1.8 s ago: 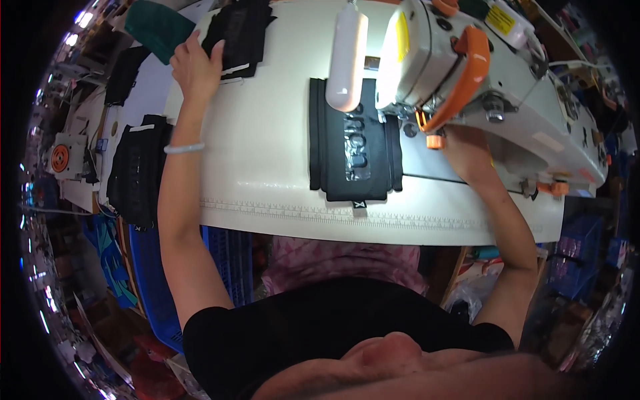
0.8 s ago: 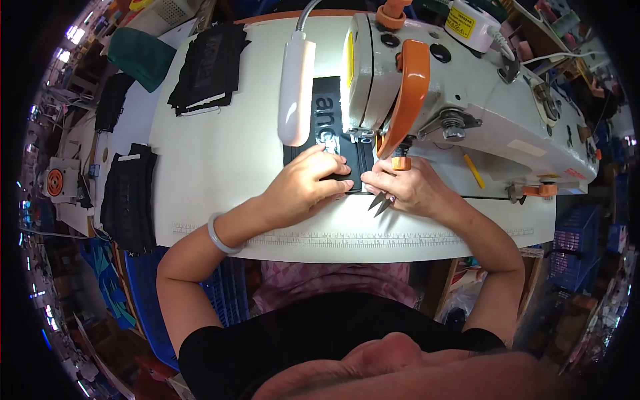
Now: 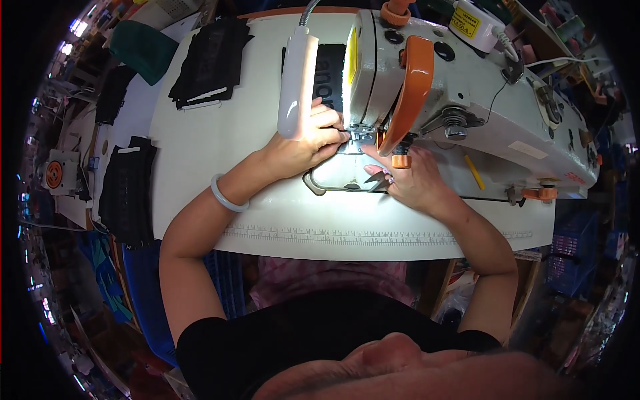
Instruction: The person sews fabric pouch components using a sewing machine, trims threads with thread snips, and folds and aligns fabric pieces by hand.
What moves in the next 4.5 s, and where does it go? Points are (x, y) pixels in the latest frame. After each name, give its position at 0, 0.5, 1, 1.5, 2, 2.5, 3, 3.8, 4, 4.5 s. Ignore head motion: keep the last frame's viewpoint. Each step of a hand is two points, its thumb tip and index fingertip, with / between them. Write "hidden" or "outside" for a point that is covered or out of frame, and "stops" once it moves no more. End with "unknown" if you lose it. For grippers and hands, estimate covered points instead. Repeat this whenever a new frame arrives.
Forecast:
black zippered fabric pouch piece: (322, 88) (322, 87) (295, 120) (297, 167) (296, 154) (297, 154) (292, 120) (325, 197) (328, 194) (330, 182)
pink thread snips: (382, 179) (382, 177) (381, 179) (379, 182) (381, 187) (381, 196) (385, 176) (384, 188) (387, 193) (385, 194)
left hand: (335, 148)/(344, 141) (333, 150)/(344, 142) (340, 135)/(339, 113) (346, 139)/(326, 128) (326, 186)/(339, 160) (333, 182)/(349, 168) (328, 148)/(342, 136) (344, 178)/(349, 154) (344, 173)/(349, 149) (342, 216)/(346, 175)
right hand: (377, 172)/(364, 149) (375, 171)/(363, 148) (370, 170)/(361, 147) (373, 173)/(360, 153) (386, 176)/(365, 157) (384, 179)/(362, 165) (382, 167)/(366, 151) (386, 174)/(365, 157) (390, 179)/(365, 164) (389, 178)/(366, 167)

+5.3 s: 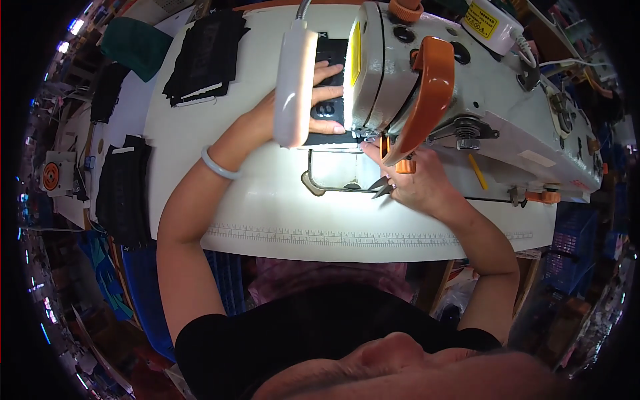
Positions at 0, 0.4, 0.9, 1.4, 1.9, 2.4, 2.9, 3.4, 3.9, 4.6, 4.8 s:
black zippered fabric pouch piece: (326, 94) (300, 105) (296, 150) (305, 99) (312, 81) (331, 59) stops
black zippered fabric pouch piece: (122, 192) (122, 192) (122, 192) (122, 192) (122, 192) (122, 192) (119, 193) (207, 195) (325, 257) (337, 287) (337, 289)
pink thread snips: (386, 186) (386, 180) (385, 185) (400, 199) (411, 196) (423, 193) (434, 190) (328, 190) (391, 213) (368, 285) (364, 287)
left hand: (336, 132)/(340, 93) (324, 128)/(327, 90) (336, 162)/(337, 132) (341, 113)/(344, 81) (337, 115)/(340, 84) (332, 90)/(336, 67) (139, 185)/(132, 178) (229, 216)/(221, 205) (311, 238)/(305, 197) (323, 276)/(323, 275) (323, 279)/(322, 283)
right hand: (392, 172)/(366, 151) (391, 174)/(368, 148) (388, 173)/(363, 159) (402, 187)/(387, 176) (597, 147)/(596, 153) (579, 202)/(579, 193) (418, 178)/(416, 180) (306, 186)/(299, 183) (356, 227)/(358, 203) (361, 273)/(354, 267) (363, 275)/(354, 270)

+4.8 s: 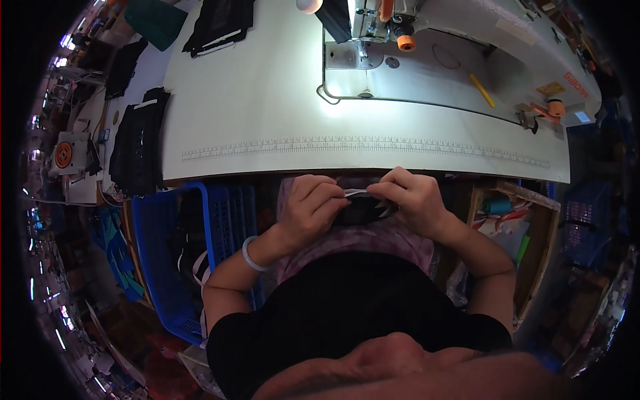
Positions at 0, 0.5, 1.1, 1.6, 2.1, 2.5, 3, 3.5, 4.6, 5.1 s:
black zippered fabric pouch piece: (335, 18) (335, 18) (335, 18) (335, 18) (335, 18) (335, 18) (335, 18) (335, 18) outside (229, 12)
black zippered fabric pouch piece: (358, 207) (357, 209) (363, 219) (359, 201) (340, 140) (339, 142) (339, 130) (342, 127) (345, 100) (345, 100)
pink thread snips: (387, 208) (377, 219) (377, 217) (382, 169) (387, 112) (387, 109) (386, 90) (389, 95) hidden hidden
left hand: (342, 203)/(341, 202) (340, 206)/(345, 201) (349, 219)/(346, 215) (347, 192)/(350, 179) (340, 95)/(332, 84) (351, 114)/(358, 88) (352, 97)/(359, 74) (354, 90)/(359, 72) (349, 9)/(329, 1) (213, 13)/(200, 16)
right hand: (385, 196)/(375, 186) (383, 210)/(372, 202) (383, 221)/(376, 216) (381, 191)/(374, 177) (367, 121)/(363, 90) (372, 117)/(369, 97) (391, 87)/(373, 73) (395, 91)/(374, 76) outside (404, 36)/(409, 32)

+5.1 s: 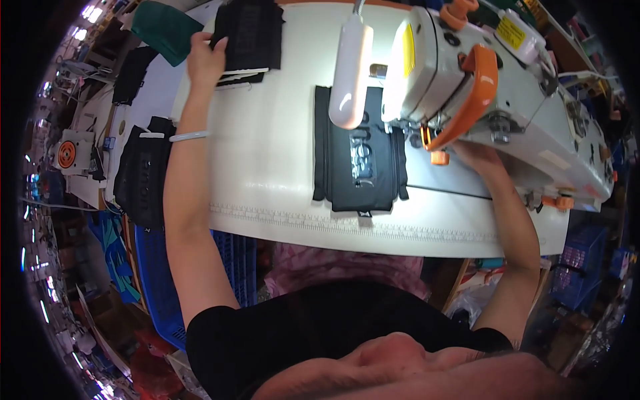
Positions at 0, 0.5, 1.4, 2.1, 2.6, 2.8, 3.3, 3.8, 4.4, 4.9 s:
black zippered fabric pouch piece: (360, 150) (353, 143) (349, 129) (345, 127) (345, 126) (348, 125) (349, 121) (352, 136) (351, 140) (352, 125)
pink thread snips: hidden (414, 213) (439, 179) (439, 179) (439, 179) (439, 179) (439, 179) (439, 179) (435, 173) (414, 200)
yellow-handled awl: (499, 172) (499, 172) (494, 171) (410, 196) (405, 193) (393, 200) (375, 217) (450, 198) (504, 183) (504, 183)
left hand: (230, 35)/(217, 36) (361, 214)/(376, 194) (371, 193)/(386, 182) (365, 184)/(380, 170) (365, 179)/(380, 168) (366, 177)/(378, 166) (364, 174)/(369, 164) (375, 202)/(388, 192) (369, 211)/(380, 197) (369, 189)/(380, 176)
right hand: (432, 87)/(437, 80) (408, 199)/(396, 189) (491, 168)/(496, 157) (406, 197)/(406, 191) (400, 196)/(399, 192) (382, 193)/(379, 196) (375, 183)/(363, 189) (483, 181)/(481, 166) (437, 179)/(435, 173) (399, 190)/(396, 175)

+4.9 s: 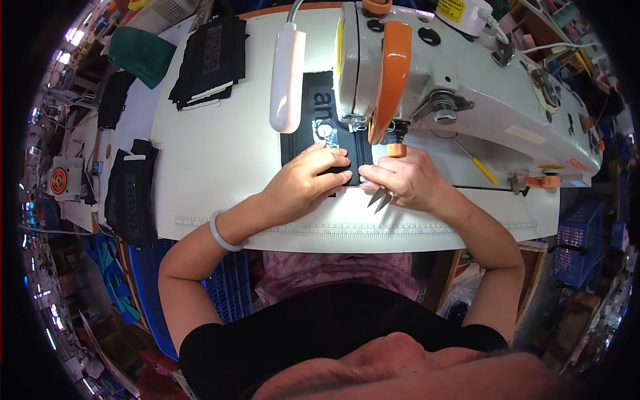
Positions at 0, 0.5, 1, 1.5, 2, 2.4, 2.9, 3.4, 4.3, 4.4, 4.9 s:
black zippered fabric pouch piece: (324, 130) (311, 83) (291, 100) (294, 155) (290, 153) (293, 146) (288, 116) (286, 117) (330, 182) (328, 181) (326, 144)
pink thread snips: (384, 196) (385, 169) (381, 172) (382, 168) (381, 171) (381, 178) (386, 167) (386, 166) (385, 183) (384, 184) (387, 192)
left hand: (340, 191)/(349, 176) (335, 140)/(342, 132) (332, 150)/(340, 137) (339, 163)/(349, 143) (330, 182)/(349, 165) (330, 177)/(347, 162) (327, 141)/(340, 129) (328, 139)/(338, 125) (336, 168)/(344, 137) (344, 202)/(346, 162) (342, 182)/(344, 146)
right hand: (371, 188)/(366, 174) (381, 162)/(378, 152) (384, 162)/(364, 147) (385, 163)/(361, 142) (392, 159)/(366, 144) (388, 170)/(360, 152) (376, 158)/(386, 155) (382, 162)/(382, 151) (388, 170)/(363, 159) (389, 171)/(363, 161) (387, 180)/(365, 172)

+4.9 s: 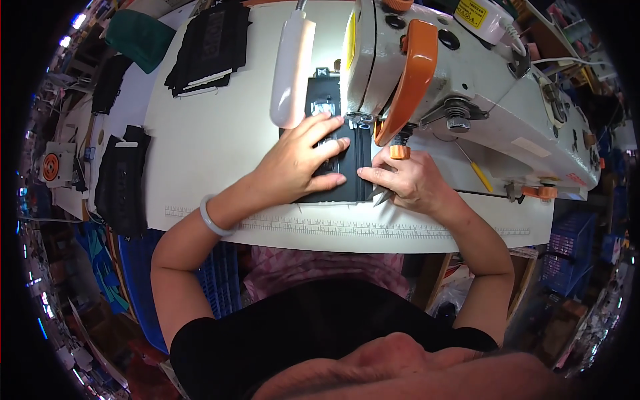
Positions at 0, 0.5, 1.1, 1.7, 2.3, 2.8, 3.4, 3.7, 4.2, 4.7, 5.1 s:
black zippered fabric pouch piece: (326, 140) (323, 86) (298, 163) (295, 126) (298, 82) (338, 65) (330, 58) stops
black zippered fabric pouch piece: (120, 185) (120, 185) (120, 185) (120, 185) (120, 185) (120, 185) (120, 185) (115, 187) (229, 207) (303, 252) (325, 269)
pink thread snips: (385, 193) (383, 172) (381, 171) (384, 180) hidden hidden hidden (413, 194) hidden hidden hidden
left hand: (339, 179)/(344, 143) (337, 123)/(341, 90) (335, 164)/(334, 129) (331, 135)/(332, 109) (334, 109)/(336, 84) (347, 96)/(351, 75) (159, 161)/(144, 145) (136, 178)/(131, 167) (268, 223)/(262, 204) (299, 242)/(293, 229) (315, 262)/(315, 248)
right hand: (385, 180)/(363, 171) (393, 166)/(361, 140) (389, 160)/(358, 140) (385, 170)/(359, 155) (561, 187)/(553, 180) (583, 175)/(581, 167) (484, 177)/(479, 175) (389, 180)/(388, 184) (288, 191)/(286, 179) (348, 223)/(351, 215) (354, 257)/(360, 250)

